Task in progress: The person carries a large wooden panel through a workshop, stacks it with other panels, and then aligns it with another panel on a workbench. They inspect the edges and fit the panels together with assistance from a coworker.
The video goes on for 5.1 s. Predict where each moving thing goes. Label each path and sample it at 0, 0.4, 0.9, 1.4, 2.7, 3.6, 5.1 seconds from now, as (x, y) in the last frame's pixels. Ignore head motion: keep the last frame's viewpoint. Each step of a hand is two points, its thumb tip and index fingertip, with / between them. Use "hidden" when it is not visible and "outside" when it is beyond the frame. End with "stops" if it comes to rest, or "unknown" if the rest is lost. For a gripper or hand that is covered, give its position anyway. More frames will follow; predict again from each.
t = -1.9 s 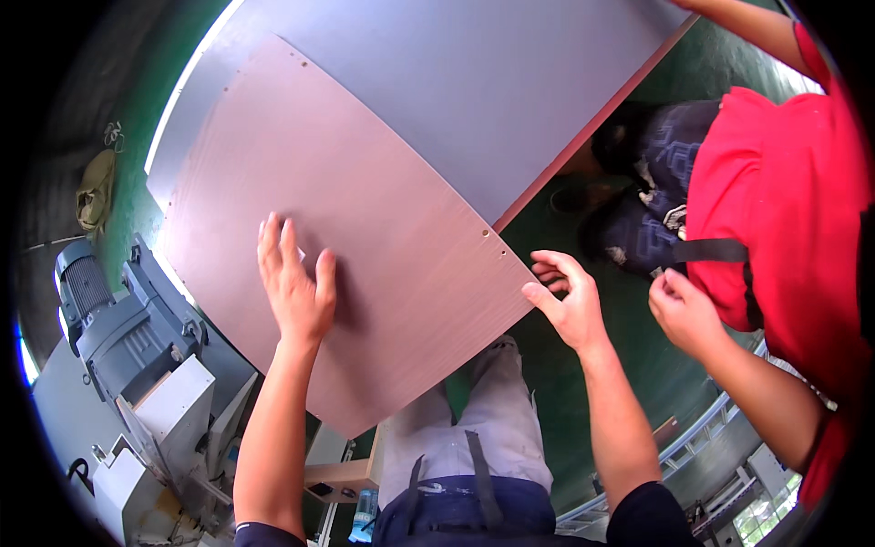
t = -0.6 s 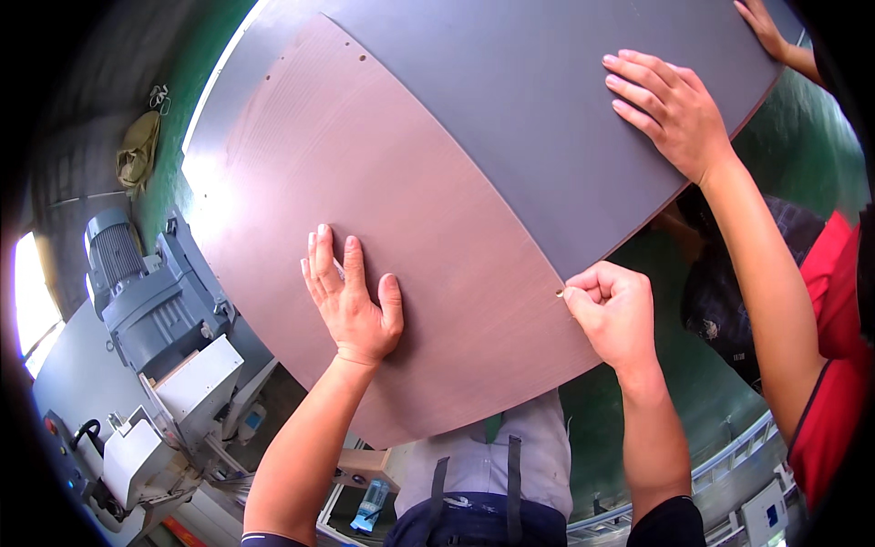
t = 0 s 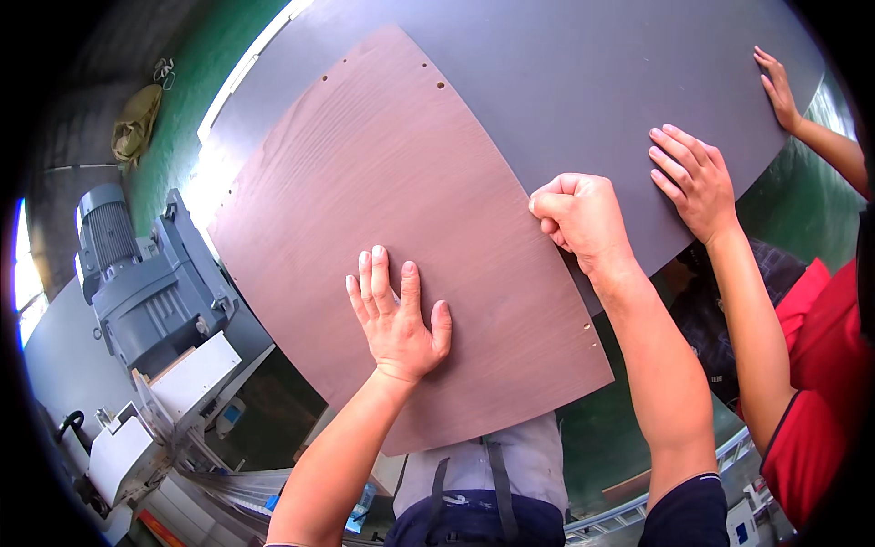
left hand: (436, 300)/(410, 256) (437, 300)/(419, 256) (431, 291)/(411, 249) (423, 283)/(400, 241) (436, 285)/(412, 246) (456, 301)/(431, 255) (412, 285)/(389, 244)
right hand: (538, 198)/(537, 206) (569, 257)/(568, 267) (578, 290)/(574, 298) (599, 358)/(600, 363) (610, 362)/(605, 358) (422, 165)/(404, 73) (591, 378)/(592, 359)

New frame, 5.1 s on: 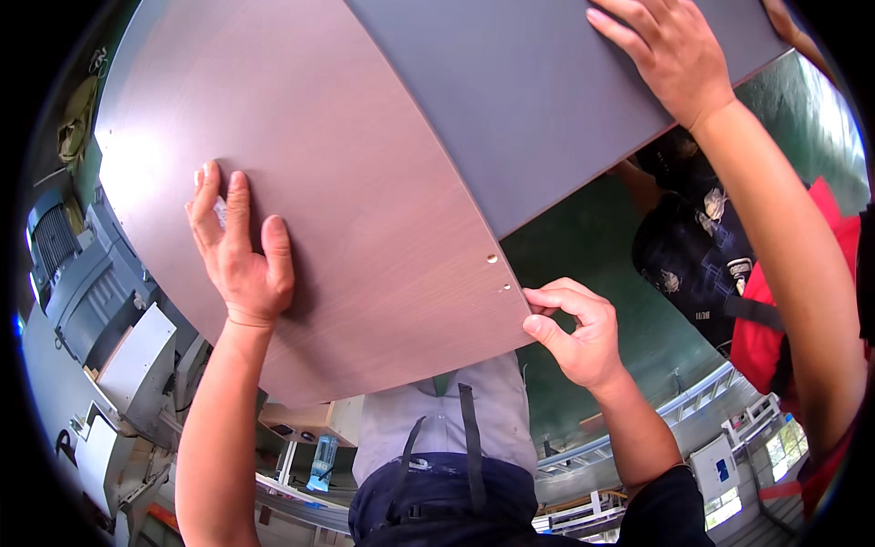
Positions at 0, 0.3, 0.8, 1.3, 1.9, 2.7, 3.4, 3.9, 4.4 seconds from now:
brown wood-grain panel: (312, 191) (312, 191) (312, 191) (307, 175) (199, 279) (469, 119) (483, 133) stops
left hand: (268, 210)/(238, 165) (261, 208)/(229, 160) (260, 210)/(231, 162) (260, 326)/(225, 318) (186, 533)/(187, 513) (371, 369)/(376, 369) (287, 324)/(263, 319) (284, 326)/(276, 325) (265, 304)/(259, 294)
right hand: (527, 317)/(529, 290) (540, 316)/(529, 300) (539, 330)/(531, 308) (535, 317)/(535, 280) (327, 405)/(321, 328) (666, 121)/(650, 87) (431, 161)/(462, 67) (432, 161)/(453, 73) unknown

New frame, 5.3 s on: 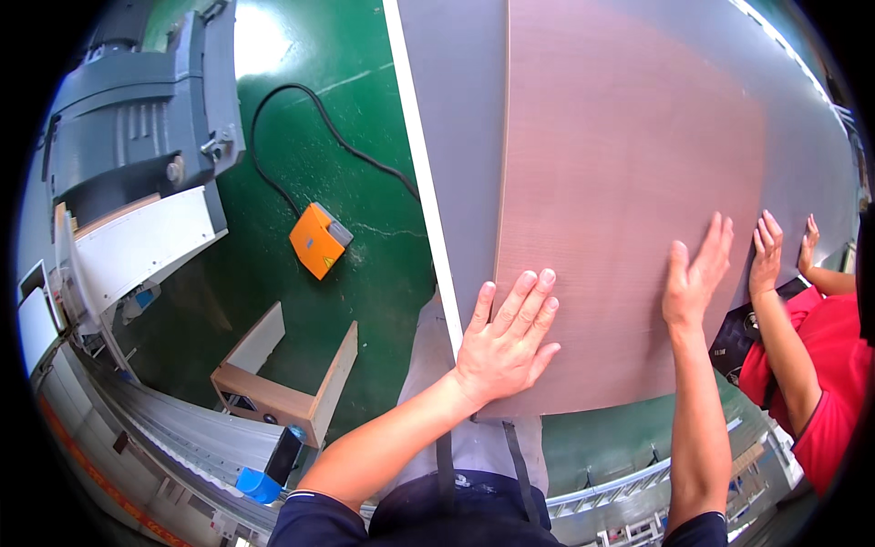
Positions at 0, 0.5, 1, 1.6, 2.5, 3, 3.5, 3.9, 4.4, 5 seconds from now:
left hand: (550, 341)/(553, 289) (609, 116)/(592, 23) (571, 379)/(592, 301) (526, 421)/(541, 384) (473, 401)/(480, 390) (483, 410)/(485, 403) (477, 405)/(483, 402) (484, 404)/(486, 404) (486, 396)/(490, 399) (484, 407)/(488, 410)
right hand: (680, 239)/(719, 210) (624, 207)/(670, 158) unknown

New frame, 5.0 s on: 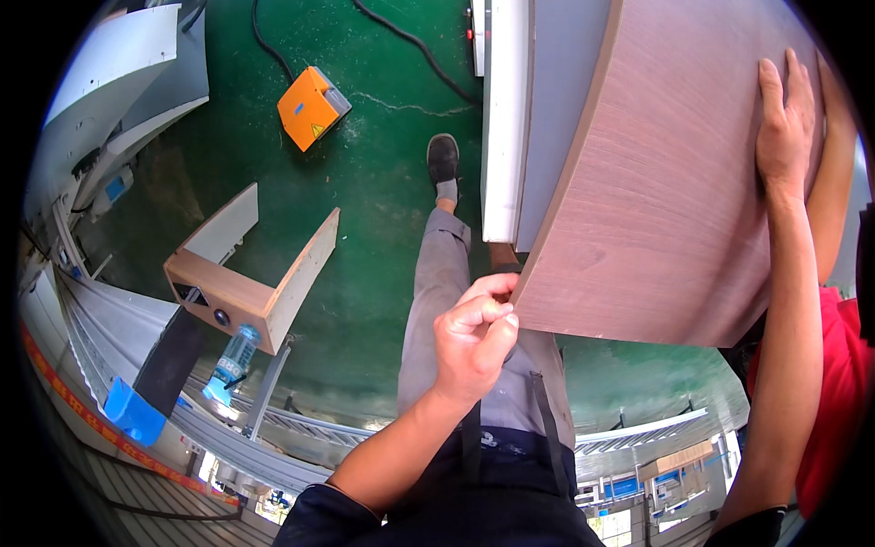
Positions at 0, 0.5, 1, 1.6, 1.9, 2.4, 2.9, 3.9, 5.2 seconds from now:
left hand: (510, 312)/(516, 318) (531, 308)/(524, 285) (527, 304)/(522, 289) (509, 324)/(518, 298) (503, 326)/(513, 306) (499, 316)/(506, 308) (514, 308)/(516, 302) (526, 302)/(524, 285) (567, 290)/(543, 286)

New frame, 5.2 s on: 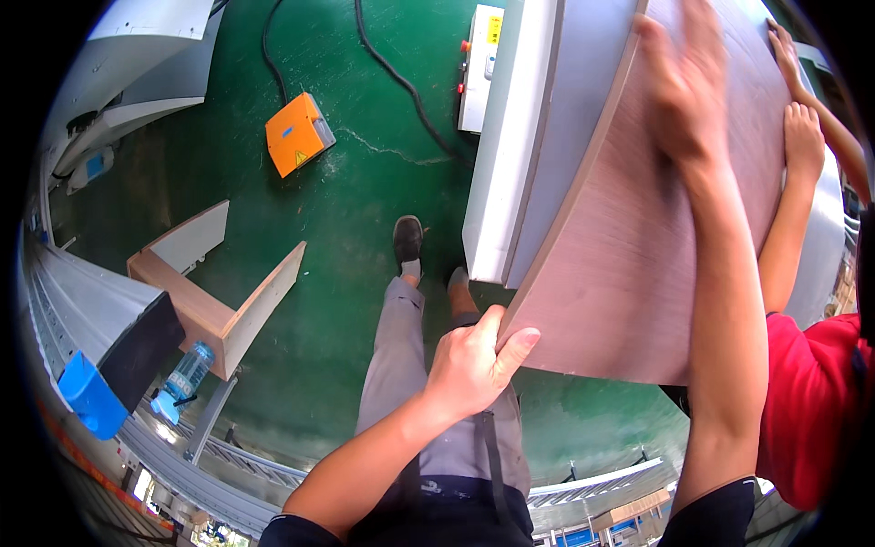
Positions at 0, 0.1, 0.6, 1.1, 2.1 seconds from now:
left hand: (537, 328)/(510, 326) (531, 329)/(502, 333) (521, 334)/(507, 323) (517, 330)/(500, 327) (517, 338)/(489, 326)
right hand: (631, 40)/outside (534, 45)/outside (430, 205)/(421, 60) (434, 142)/(445, 10) (775, 49)/(753, 12)

